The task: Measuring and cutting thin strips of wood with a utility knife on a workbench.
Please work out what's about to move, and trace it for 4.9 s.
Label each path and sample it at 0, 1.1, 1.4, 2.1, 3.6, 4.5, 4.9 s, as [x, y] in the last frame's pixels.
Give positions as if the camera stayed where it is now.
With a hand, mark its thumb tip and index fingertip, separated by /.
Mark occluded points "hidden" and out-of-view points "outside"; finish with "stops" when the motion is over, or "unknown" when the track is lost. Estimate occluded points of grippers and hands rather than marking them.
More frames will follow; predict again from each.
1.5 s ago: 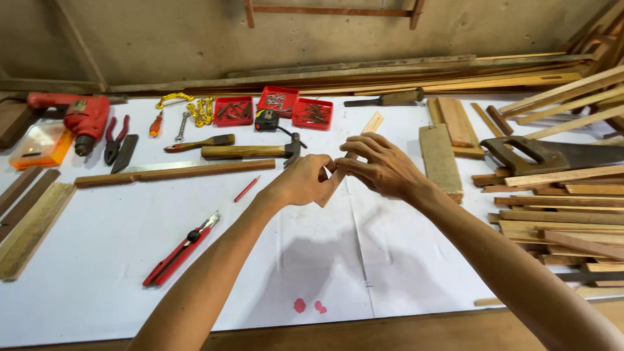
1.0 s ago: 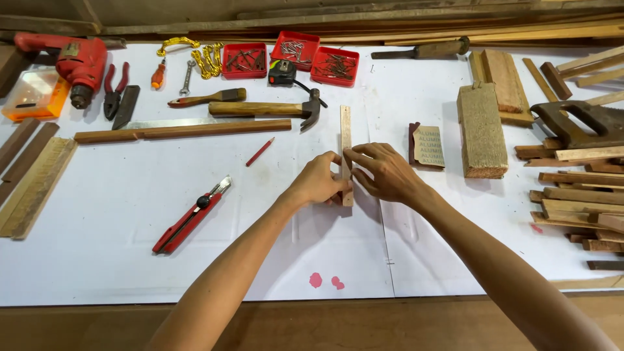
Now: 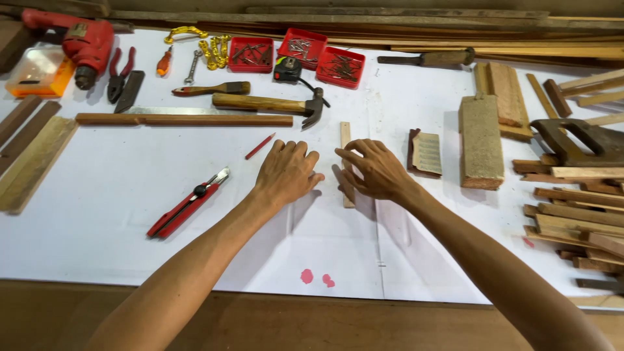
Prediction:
red utility knife: [188, 205] [215, 206] [252, 187] [331, 161] [335, 146] [332, 142] [332, 165]
left hand: [321, 179]/[307, 166] [209, 223]/[198, 218] [244, 204]/[237, 194] [335, 164]/[335, 152] [344, 142]/[336, 138] [343, 139]/[337, 134] [340, 170]/[335, 161]
right hand: [345, 172]/[336, 151] [230, 208]/[220, 195] [269, 195]/[265, 181] [352, 172]/[358, 126] [353, 180]/[368, 124] [352, 178]/[363, 122] [353, 177]/[360, 126]

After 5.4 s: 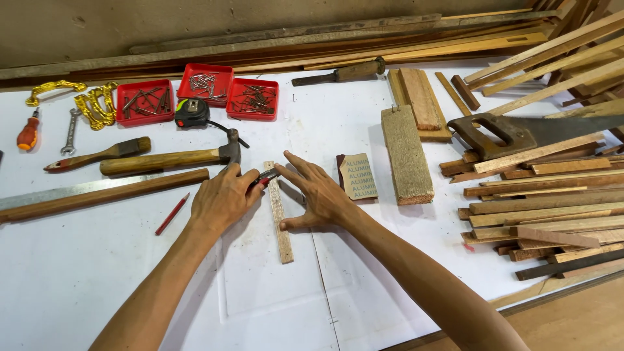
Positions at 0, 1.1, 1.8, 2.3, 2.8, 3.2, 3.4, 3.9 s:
red utility knife: [252, 185] [250, 179] [260, 203] [257, 194] [260, 196] [254, 176] [257, 199] [255, 186]
left hand: [261, 186]/[253, 179] [261, 178]/[251, 172] [269, 206]/[258, 201] [264, 192]/[253, 191] [266, 198]/[255, 193] [263, 174]/[254, 170] [265, 200]/[255, 195] [265, 189]/[255, 184]
right hand: [281, 232]/[276, 166] [281, 222]/[288, 153] [282, 223]/[289, 162] stops

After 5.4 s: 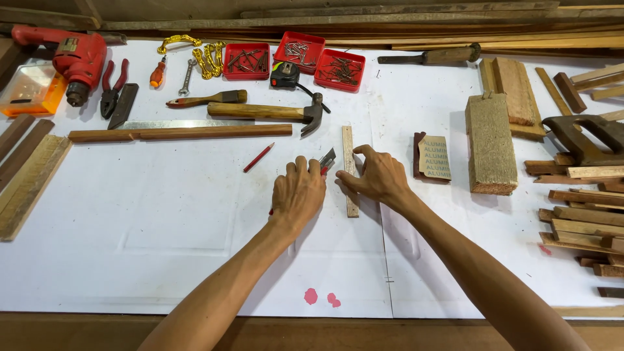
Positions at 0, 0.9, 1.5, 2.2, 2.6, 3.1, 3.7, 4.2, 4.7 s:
thin flat wooden strip: [349, 171] [360, 174] [357, 179] [357, 179] [360, 175] stops
red utility knife: [312, 175] [292, 183] [292, 187] [316, 186] [336, 191] [339, 163] [344, 159] [344, 173] [345, 147]
left hand: [324, 179]/[311, 175] [370, 207]/[350, 200] [300, 199]/[286, 179] [319, 195]/[318, 171] [346, 196]/[345, 184] [349, 168]/[343, 161] [354, 161]/[345, 158] [355, 175]/[345, 172] [358, 151]/[348, 148]
right hand: [339, 177]/[359, 154] [360, 173]/[369, 160] [310, 179]/[298, 163] [348, 213]/[339, 155] [359, 203]/[367, 147] [360, 207]/[378, 146] [361, 207]/[382, 145] stops

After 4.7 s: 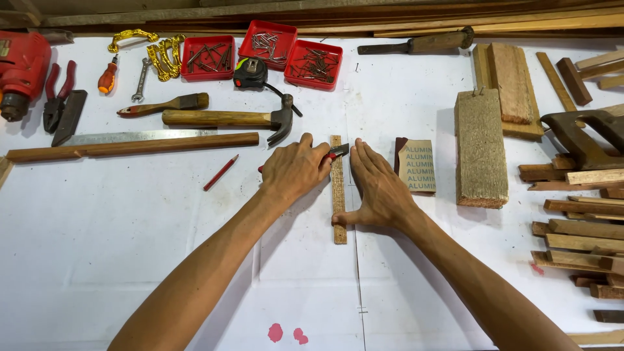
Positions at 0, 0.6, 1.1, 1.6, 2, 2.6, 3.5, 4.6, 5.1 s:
red utility knife: [315, 157] [310, 151] [314, 156] [312, 161] [307, 212] [299, 180] [278, 193] [291, 184] [287, 223]
left hand: [331, 160]/[320, 156] [326, 151]/[316, 148] [330, 156]/[320, 154] [326, 162]/[317, 157] [319, 216]/[312, 206] [314, 182]/[314, 172] [314, 187]/[320, 175] [329, 175]/[332, 167] [331, 224]/[336, 213]
right hand: [332, 223]/[359, 148] [332, 224]/[357, 148] [332, 225]/[357, 149] [331, 224]/[357, 149] [333, 226]/[340, 154] [331, 227]/[340, 156] [345, 168]/[336, 154] [352, 168]/[336, 153] [351, 170]/[336, 155]

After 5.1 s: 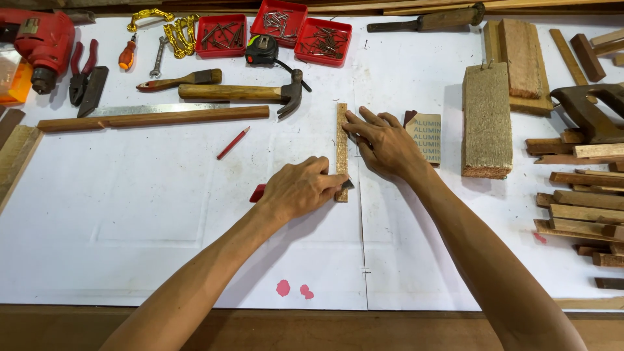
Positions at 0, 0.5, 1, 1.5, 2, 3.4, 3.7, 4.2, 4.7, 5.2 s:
red utility knife: [297, 190] [298, 187] [301, 155] [300, 164] [301, 159] [189, 202] [183, 210] [160, 205] stops
left hand: [340, 192]/[344, 183] [338, 184]/[343, 175] [339, 147]/[341, 137] [334, 145]/[336, 134] [333, 141]/[327, 130] [170, 233]/[157, 215] [171, 241]/[152, 214] [244, 170]/[238, 136] [364, 140]/[367, 116] [393, 144]/[393, 122]
right hand: [361, 142]/[345, 127] [360, 142]/[345, 128] [358, 141]/[348, 126] [359, 139]/[349, 118] [358, 140]/[349, 118] [209, 204]/[200, 193] [220, 213]/[203, 194] [334, 153]/[321, 130] [429, 144]/[431, 106] [424, 173]/[422, 110]

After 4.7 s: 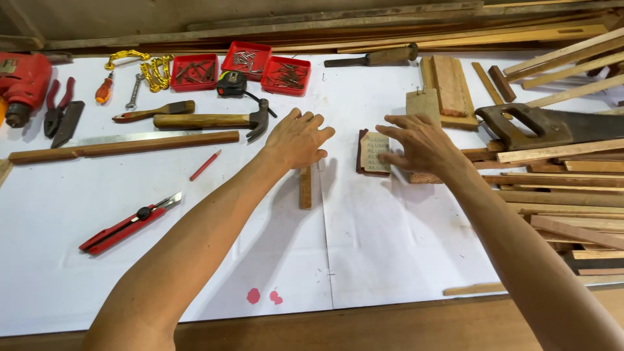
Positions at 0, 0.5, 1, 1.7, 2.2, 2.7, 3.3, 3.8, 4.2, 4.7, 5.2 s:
folded sandpaper piece: [373, 153] [374, 152] [332, 136] [295, 176] [301, 162] [305, 153] [304, 153] [304, 172] [305, 133] [302, 173] [306, 127]
left hand: [324, 157]/[326, 136] [349, 161]/[349, 143] [339, 127]/[320, 106] [310, 172]/[290, 153] [311, 151]/[296, 147] [313, 150]/[299, 141] [312, 149]/[298, 138] [313, 169]/[298, 158] [311, 127]/[297, 120] [309, 168]/[296, 159] [311, 120]/[298, 112]
right hand: [378, 159]/[379, 128] [377, 185]/[372, 133] [337, 172]/[338, 110] [304, 197]/[310, 142] [305, 197]/[317, 140] [306, 202]/[315, 141] [306, 201]/[319, 136] [309, 199]/[318, 137] [306, 200]/[323, 132] [303, 202]/[314, 140] [302, 196]/[323, 129]

